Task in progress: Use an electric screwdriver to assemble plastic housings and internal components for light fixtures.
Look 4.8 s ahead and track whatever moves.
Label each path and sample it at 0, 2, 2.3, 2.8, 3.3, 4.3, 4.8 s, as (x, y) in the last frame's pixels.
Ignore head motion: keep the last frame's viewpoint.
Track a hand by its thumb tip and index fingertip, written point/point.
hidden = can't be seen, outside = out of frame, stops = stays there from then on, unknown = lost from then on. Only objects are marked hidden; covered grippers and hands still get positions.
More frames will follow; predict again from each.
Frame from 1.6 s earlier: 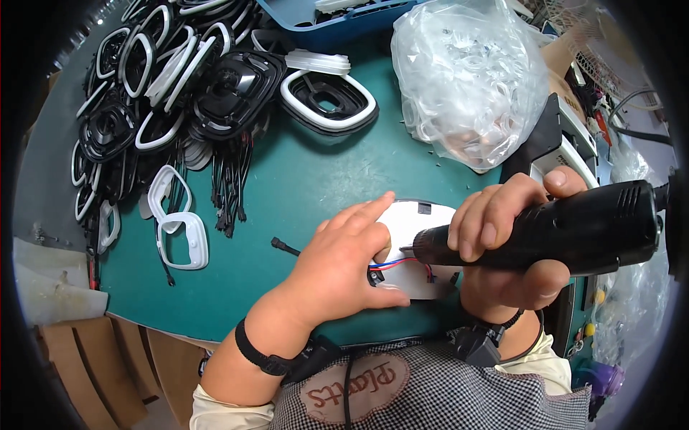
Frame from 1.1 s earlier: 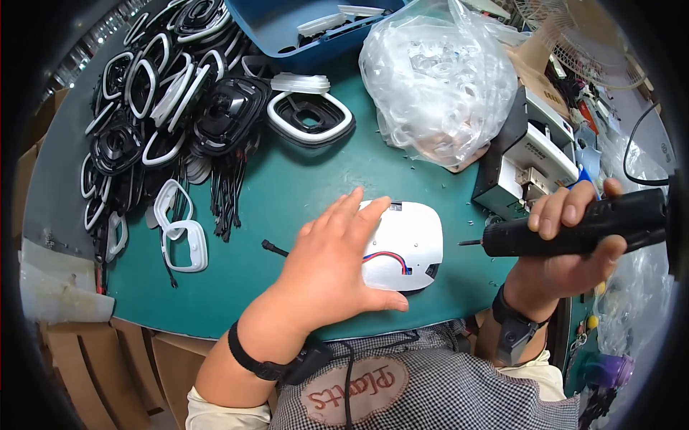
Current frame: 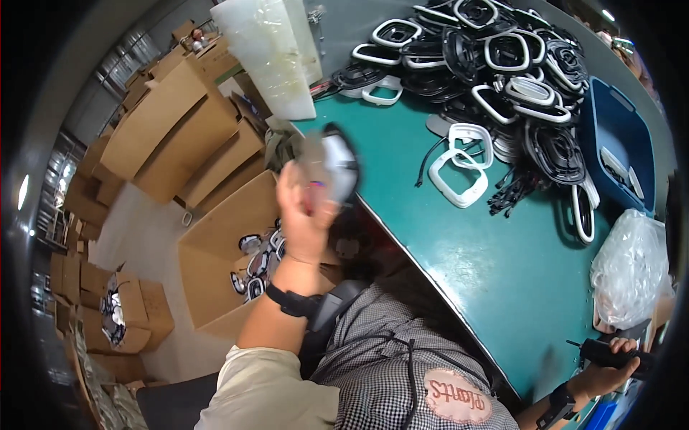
black electric screwdriver: (611, 356) (611, 363) (609, 365) (611, 363) (611, 363) (602, 369) (603, 371)
black square housing with white rim: hidden (564, 96) (578, 224) (546, 284) (536, 300) (540, 313) (540, 313)
left hand: (336, 201)/(293, 164) (559, 68)/(567, 96) (574, 253)/(581, 222) (526, 295)/(546, 278) (524, 318)/(540, 304) (454, 177)/(458, 168) (470, 208)/(467, 192)
right hand: (637, 359)/(634, 343) (614, 366)/(621, 350) (615, 370)/(620, 353) (619, 368)/(626, 349) (620, 369)/(625, 351) (615, 377)/(622, 356) (617, 378)/(624, 359)

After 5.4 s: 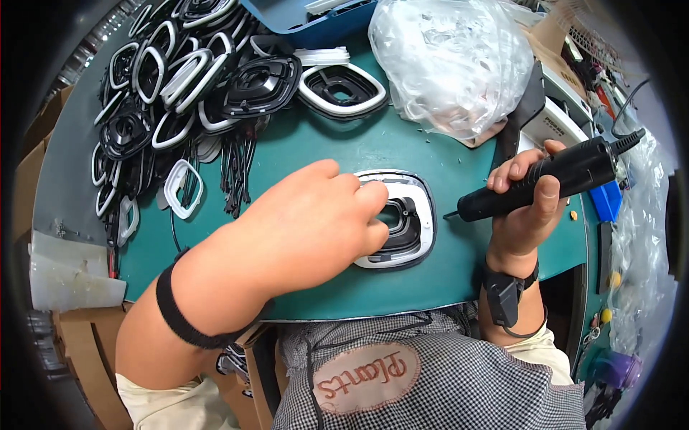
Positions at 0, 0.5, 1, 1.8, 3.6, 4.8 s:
black electric screwdriver: (540, 181) (539, 183) (572, 202) (633, 193) (559, 209) (622, 176)
black square housing with white rim: (385, 218) (382, 220) (383, 219) (402, 236) (413, 236) (404, 236)
white square plastic frame: (384, 219) (383, 217) (387, 217) (412, 234) (414, 234) (409, 234)
left hand: (352, 240)/(351, 235) (360, 243)/(366, 191) (371, 251)/(372, 186) (393, 266)/(397, 203) (401, 266)/(402, 199) (391, 268)/(392, 197)
right hand: (553, 182)/(546, 138) (549, 190)/(543, 139) (608, 221)/(592, 155) (651, 184)/(649, 159) (571, 244)/(547, 127) (653, 171)/(630, 126)

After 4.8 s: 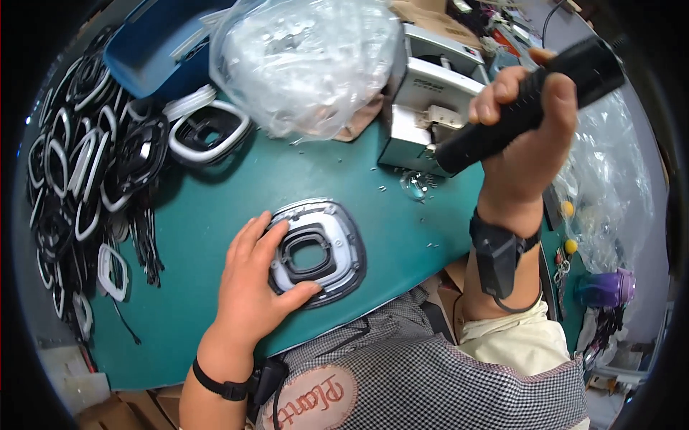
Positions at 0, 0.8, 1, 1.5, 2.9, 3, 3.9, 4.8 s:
black electric screwdriver: (530, 107) (283, 232) (226, 254) (249, 250) (567, 199) (566, 198) (469, 176) (465, 174)
small clear plastic lens: (415, 186) hidden hidden hidden hidden hidden (269, 253) (315, 254)
left hand: (308, 289)/(281, 222) (305, 283)/(276, 223) (307, 280)/(279, 225) (310, 282)/(280, 226) (409, 195)/(425, 178) (410, 196)/(426, 179) (273, 245)/(285, 229) (309, 252)/(301, 248)
right hand: (572, 86)/(526, 47) (369, 304)/(255, 112) (214, 329)/(208, 130) (239, 326)/(231, 136) (627, 239)/(609, 150) (627, 241)/(609, 152) (498, 185)/(470, 123) (493, 171)/(467, 120)

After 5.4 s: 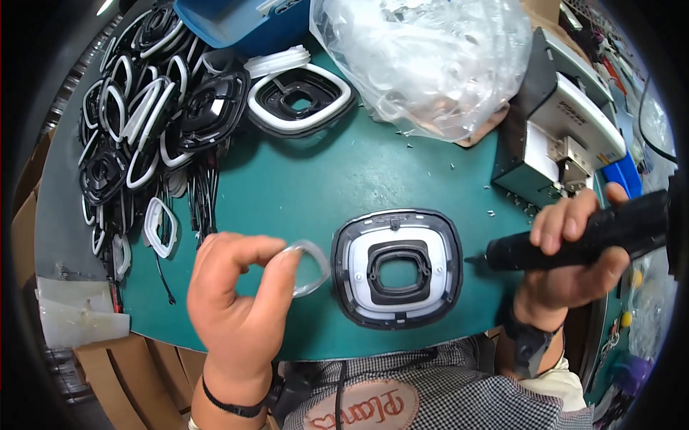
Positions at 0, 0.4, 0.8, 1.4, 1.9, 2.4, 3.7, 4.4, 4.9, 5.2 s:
black electric screwdriver: (579, 236) (570, 238) (564, 242) (571, 234) (577, 235) (580, 230) (577, 230) (585, 221) (581, 233) (572, 217)
small clear plastic lens: (304, 268) (309, 273) (324, 276) (407, 268) (409, 272) (408, 272) (403, 274) stops
small black square retaining ring: hidden hidden hidden hidden hidden hidden hidden hidden outside (177, 171)
left hand: (290, 257)/(276, 256) (296, 267)/(278, 260) (312, 271)/(298, 263) (393, 266)/(397, 263) (392, 318)/(404, 283) (396, 316)/(402, 278) (241, 17)/(248, 11) (293, 14)/(288, 14) outside (177, 181)/(169, 148)
right hand: (629, 276)/(612, 170) (628, 287)/(614, 168) (628, 291)/(615, 169) (623, 281)/(608, 169) (627, 282)/(607, 170) (621, 260)/(601, 171) (604, 252)/(598, 180) (609, 254)/(599, 182) (606, 255)/(591, 182) (603, 235)/(586, 161)

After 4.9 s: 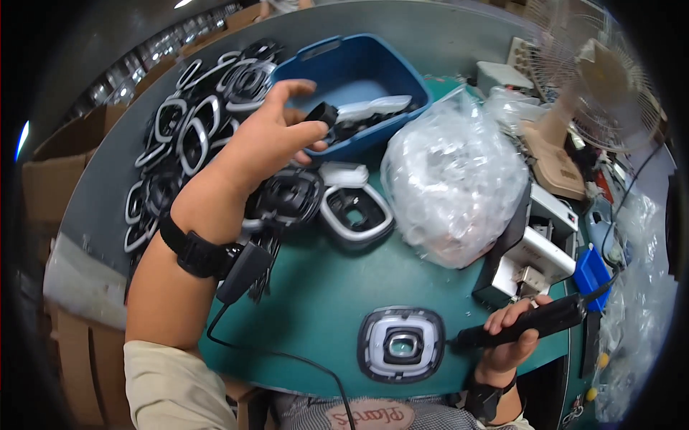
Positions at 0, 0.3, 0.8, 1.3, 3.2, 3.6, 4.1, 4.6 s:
small black square retaining ring: (321, 117) (294, 254) (391, 342) (405, 340) stops
left hand: (324, 126)/(315, 94) (298, 262)/(285, 234) (376, 358)/(378, 352) (388, 354)/(391, 349) (396, 349)/(396, 345) (397, 348)/(397, 344) (414, 352)/(410, 323) (282, 293)/(270, 269)
right hand: (534, 336)/(539, 292) (534, 325)/(537, 279) (545, 321)/(544, 280) (545, 324)/(542, 281) (547, 332)/(544, 284) (550, 332)/(545, 283) (556, 332)/(553, 287) (554, 314)/(550, 279)

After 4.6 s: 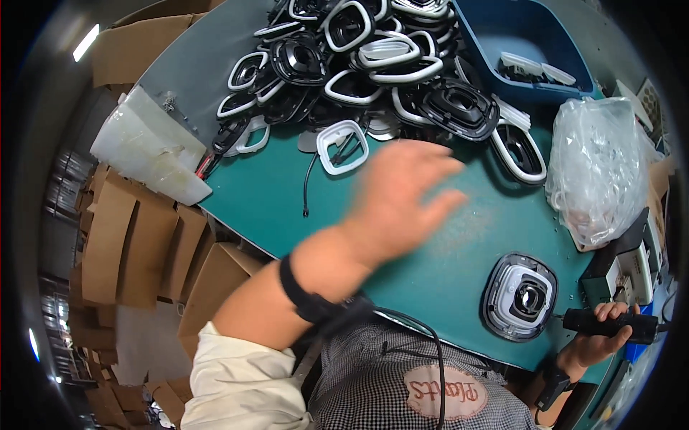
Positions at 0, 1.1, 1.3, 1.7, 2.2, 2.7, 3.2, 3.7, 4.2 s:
black electric screwdriver: (608, 325) (612, 322) (611, 319) (616, 326) (634, 361) hidden hidden (644, 336) (619, 337)
white square plastic frame: (342, 147) (335, 225) (333, 236) stops
silver LED plate with wire lead: (320, 142) (315, 197) (307, 193) (315, 186) (301, 145) (471, 228) (497, 263) (495, 266) (521, 295)
left hand: (450, 200)/(449, 167) (249, 223)/(240, 224) (260, 230)/(251, 218) (329, 209)/(287, 181) (318, 179)/(294, 145) (478, 306)/(488, 178) (490, 318)/(520, 223) (476, 309)/(516, 232) (499, 327)/(543, 267)

